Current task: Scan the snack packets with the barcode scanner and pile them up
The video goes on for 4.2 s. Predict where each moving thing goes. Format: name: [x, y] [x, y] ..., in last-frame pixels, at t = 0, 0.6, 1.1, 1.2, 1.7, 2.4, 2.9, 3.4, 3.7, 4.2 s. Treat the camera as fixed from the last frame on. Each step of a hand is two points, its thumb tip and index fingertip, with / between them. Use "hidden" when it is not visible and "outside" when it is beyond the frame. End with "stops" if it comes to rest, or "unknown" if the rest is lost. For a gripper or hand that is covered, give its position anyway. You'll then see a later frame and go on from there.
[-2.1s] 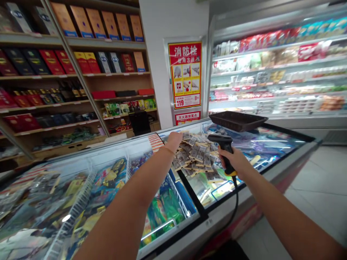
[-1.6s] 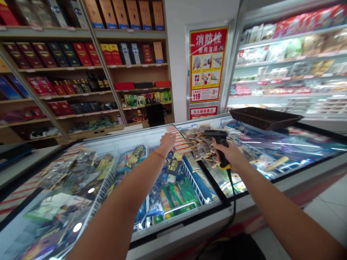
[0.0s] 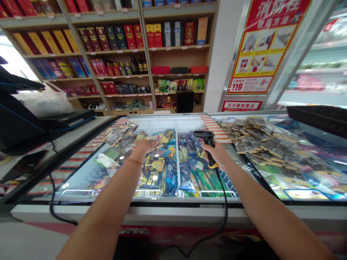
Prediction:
black and yellow barcode scanner: [208, 143] [204, 144] [202, 147] [202, 146] [198, 147] [198, 147] [198, 147] [230, 138] [314, 141] outside
clear snack packet with tan edges: [155, 143] [173, 138] [172, 136] [173, 135] [171, 134] [169, 133] [187, 131] [206, 128] [219, 126] hidden
left hand: [158, 142]/[149, 141] [174, 142]/[167, 139] [172, 137]/[169, 135] stops
right hand: [199, 145]/[205, 145] [197, 147]/[202, 147] [194, 150]/[199, 150] [194, 150]/[199, 150] [192, 154]/[196, 152] [192, 154]/[196, 152] [192, 155]/[196, 153] [223, 141]/[227, 142] [295, 141]/[300, 143] outside

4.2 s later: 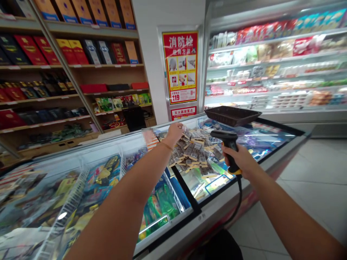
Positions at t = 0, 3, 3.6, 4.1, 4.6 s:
black and yellow barcode scanner: [229, 144] [133, 174] [132, 173] [132, 172] [126, 177]
clear snack packet with tan edges: hidden hidden outside [104, 165] [104, 166]
right hand: [218, 147]/[224, 147] [122, 181]/[133, 177] [122, 180]/[131, 176] [121, 180]/[131, 176] [117, 190]/[126, 183]

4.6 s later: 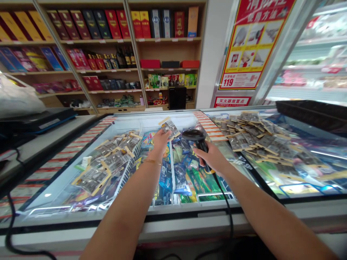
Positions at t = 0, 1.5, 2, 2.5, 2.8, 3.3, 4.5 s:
black and yellow barcode scanner: [199, 142] [234, 139] outside [331, 144] [268, 135] [210, 136] [202, 145]
clear snack packet with tan edges: [170, 129] [184, 132] [246, 131] [253, 130] hidden hidden hidden
left hand: [173, 130]/[170, 130] [186, 134]/[177, 130] [246, 133]/[240, 130] [253, 132]/[250, 131] [203, 131]/[200, 129] [140, 133]/[125, 132] [174, 132]/[173, 130]
right hand: [192, 149]/[196, 148] [226, 144]/[229, 144] [327, 145]/[329, 147] [311, 143]/[313, 145] [255, 137]/[259, 137] [201, 138]/[205, 139] [195, 151]/[199, 150]

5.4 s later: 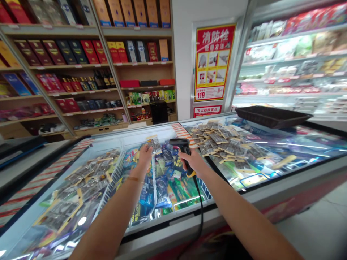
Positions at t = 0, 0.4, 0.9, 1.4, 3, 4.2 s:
black and yellow barcode scanner: [184, 149] [244, 140] [258, 142] [214, 142] [175, 152] [171, 155]
clear snack packet with tan edges: [155, 145] [187, 140] hidden hidden hidden hidden
clear snack packet with tan edges: hidden hidden hidden hidden [145, 143] [151, 146]
left hand: [154, 145]/[153, 146] [187, 139]/[180, 137] unknown
right hand: [177, 153]/[181, 153] [234, 144]/[238, 144] [246, 144]/[250, 144] [205, 145]/[210, 145] [169, 156]/[174, 155] [166, 163]/[170, 161]

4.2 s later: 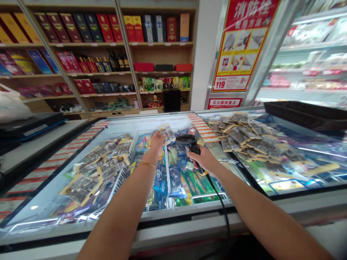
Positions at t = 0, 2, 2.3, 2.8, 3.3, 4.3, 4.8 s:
black and yellow barcode scanner: [191, 145] [249, 135] [205, 135] [199, 144] [217, 136] [189, 147] [185, 150]
clear snack packet with tan edges: hidden hidden hidden hidden [164, 137] [159, 133] [160, 133]
left hand: [167, 135]/[164, 133] [198, 131]/[193, 130] [148, 139]/[139, 138] [143, 141]/[133, 137] [166, 137]/[161, 133] [158, 135]/[157, 134] [160, 134]/[157, 133]
right hand: [186, 153]/[189, 152] [237, 138]/[242, 138] [195, 138]/[201, 139] [191, 147]/[195, 147] [209, 138]/[211, 139] [182, 155]/[188, 154] [179, 160]/[186, 158]

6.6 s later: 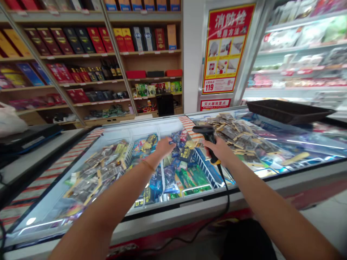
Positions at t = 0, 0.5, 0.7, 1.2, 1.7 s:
black and yellow barcode scanner: [209, 137] [172, 145] [176, 147] [175, 149] [170, 152]
clear snack packet with tan edges: hidden [119, 165] [122, 162] [149, 141] [149, 141]
left hand: [176, 143]/[170, 141] [115, 175]/[116, 164] [121, 169]/[118, 162] [151, 142]/[150, 139] [151, 145]/[149, 141]
right hand: [200, 142]/[206, 142] [166, 148]/[170, 148] [169, 150]/[173, 150] [169, 152]/[172, 152] [165, 158]/[168, 157]

